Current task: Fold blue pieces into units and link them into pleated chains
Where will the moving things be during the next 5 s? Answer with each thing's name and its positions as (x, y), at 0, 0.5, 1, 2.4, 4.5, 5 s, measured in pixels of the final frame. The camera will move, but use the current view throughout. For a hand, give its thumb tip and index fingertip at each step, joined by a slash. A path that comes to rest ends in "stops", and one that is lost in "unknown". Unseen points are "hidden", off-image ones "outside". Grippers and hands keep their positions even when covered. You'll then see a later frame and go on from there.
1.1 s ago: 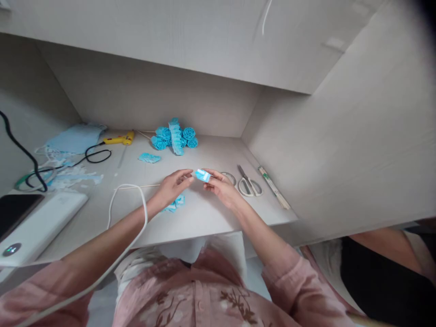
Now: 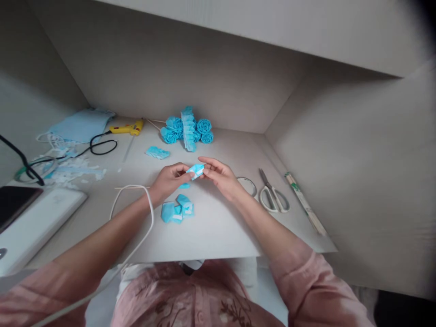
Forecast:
small blue fabric petal piece: (196, 171) (198, 175) (198, 181) (198, 170) (206, 160) (205, 161)
left hand: (198, 174)/(192, 176) (197, 177)/(191, 182) (199, 182)/(193, 186) (195, 177)/(195, 179) (104, 156)/(96, 163) (186, 153)/(184, 154)
right hand: (203, 172)/(199, 160) (198, 179)/(204, 184) (198, 176)/(201, 182) (200, 177)/(199, 180) (212, 167)/(211, 169) (211, 168)/(210, 171)

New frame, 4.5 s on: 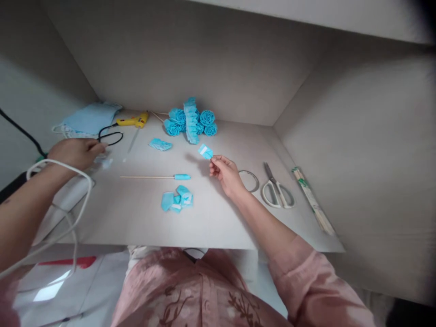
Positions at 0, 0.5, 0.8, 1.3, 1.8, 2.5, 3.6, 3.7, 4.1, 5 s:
small blue fabric petal piece: (206, 152) (205, 153) (202, 156) (201, 166) (200, 169) (204, 164) stops
left hand: (110, 146)/(103, 153) (186, 144)/(185, 145) (200, 150)/(196, 157) (200, 160)/(197, 164) (200, 162)/(198, 165) (200, 161)/(200, 164) (200, 164)/(200, 167) (200, 165)/(200, 168) (200, 164)/(200, 168) (202, 162)/(198, 166)
right hand: (212, 158)/(212, 161) (210, 159)/(210, 163) (209, 160)/(208, 164) (206, 161)/(203, 164) (202, 166)/(202, 169) (205, 162)/(204, 164) (204, 166)/(203, 169) (204, 167)/(203, 169) (204, 167)/(203, 169) (206, 161)/(205, 165)

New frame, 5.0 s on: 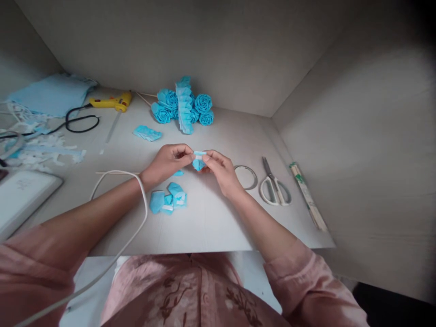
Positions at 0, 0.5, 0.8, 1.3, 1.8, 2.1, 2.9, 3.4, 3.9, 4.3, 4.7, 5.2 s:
left hand: (197, 157)/(192, 161) (196, 156)/(191, 160) (196, 155)/(190, 160) (197, 157)/(195, 162) (197, 158)/(195, 161) (196, 160)/(195, 162) (193, 160)/(194, 164) (191, 147)/(193, 149) (195, 156)/(192, 160) (193, 153)/(191, 157) (195, 157)/(193, 160) (195, 158)/(193, 161)
right hand: (202, 156)/(200, 161) (201, 159)/(200, 163) (203, 157)/(202, 160) (202, 156)/(202, 159) (200, 160)/(200, 163) (201, 161)/(200, 164) (200, 161)/(200, 165) (207, 154)/(206, 158) (202, 157)/(204, 164) (209, 153)/(207, 152) (201, 160)/(198, 162) (201, 161)/(198, 162)

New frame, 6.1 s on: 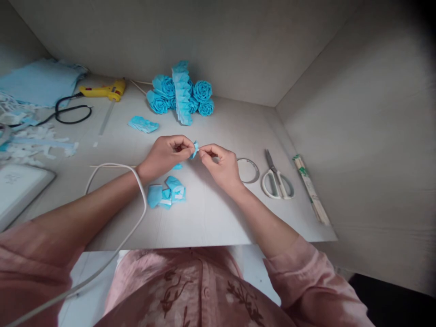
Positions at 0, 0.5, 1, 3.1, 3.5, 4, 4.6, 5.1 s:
small blue fabric petal piece: (196, 150) (194, 148) (195, 159) (201, 147) (195, 157) (198, 140) (217, 134) (217, 134)
left hand: (195, 150)/(192, 154) (189, 146)/(188, 148) (194, 154)/(190, 156) (130, 116)/(130, 106) (198, 144)/(191, 152) (198, 133)/(195, 138) (180, 112)/(176, 113) (187, 116)/(185, 117)
right hand: (201, 153)/(197, 155) (205, 149)/(201, 152) (203, 149)/(198, 143) (210, 144)/(205, 139) (201, 151)/(200, 134) (207, 143)/(203, 141) (222, 135)/(220, 135) (222, 135)/(218, 135)

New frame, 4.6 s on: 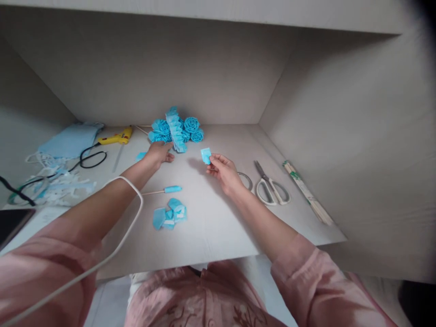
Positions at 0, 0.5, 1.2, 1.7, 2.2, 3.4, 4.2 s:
small blue fabric petal piece: (206, 156) (205, 156) (191, 172) (207, 146) (187, 146) (188, 172) (190, 173)
long pleated blue chain: (176, 130) (178, 131) (178, 143) (180, 142) (180, 142) (183, 159) (186, 159)
left hand: (176, 144)/(172, 145) (181, 146)/(180, 147) (176, 156)/(177, 156) (174, 157)/(179, 156) (183, 150)/(185, 157) (186, 162)/(189, 163) (189, 167)/(193, 160)
right hand: (209, 157)/(209, 157) (208, 157)/(207, 157) (193, 168)/(192, 164) (211, 147)/(211, 144) (191, 144)/(191, 140) (193, 172)/(191, 164) (195, 171)/(193, 163)

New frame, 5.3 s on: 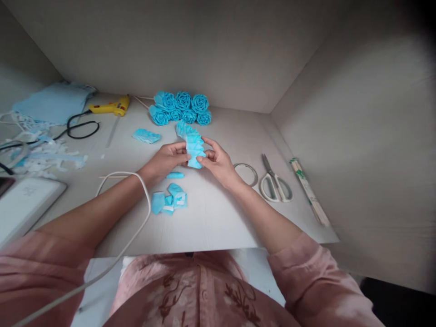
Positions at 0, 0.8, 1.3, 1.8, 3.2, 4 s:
long pleated blue chain: (193, 144) (194, 147) (201, 153) (194, 152) (202, 156) (201, 163)
left hand: (197, 157)/(199, 149) (196, 158)/(198, 148) (200, 164)/(202, 152) (181, 130)/(194, 140) (195, 151)/(194, 155) (198, 148)/(193, 153)
right hand: (196, 157)/(200, 139) (195, 159)/(199, 139) (204, 151)/(202, 143) (199, 159)/(198, 147) (218, 139)/(203, 141) (205, 149)/(204, 149)

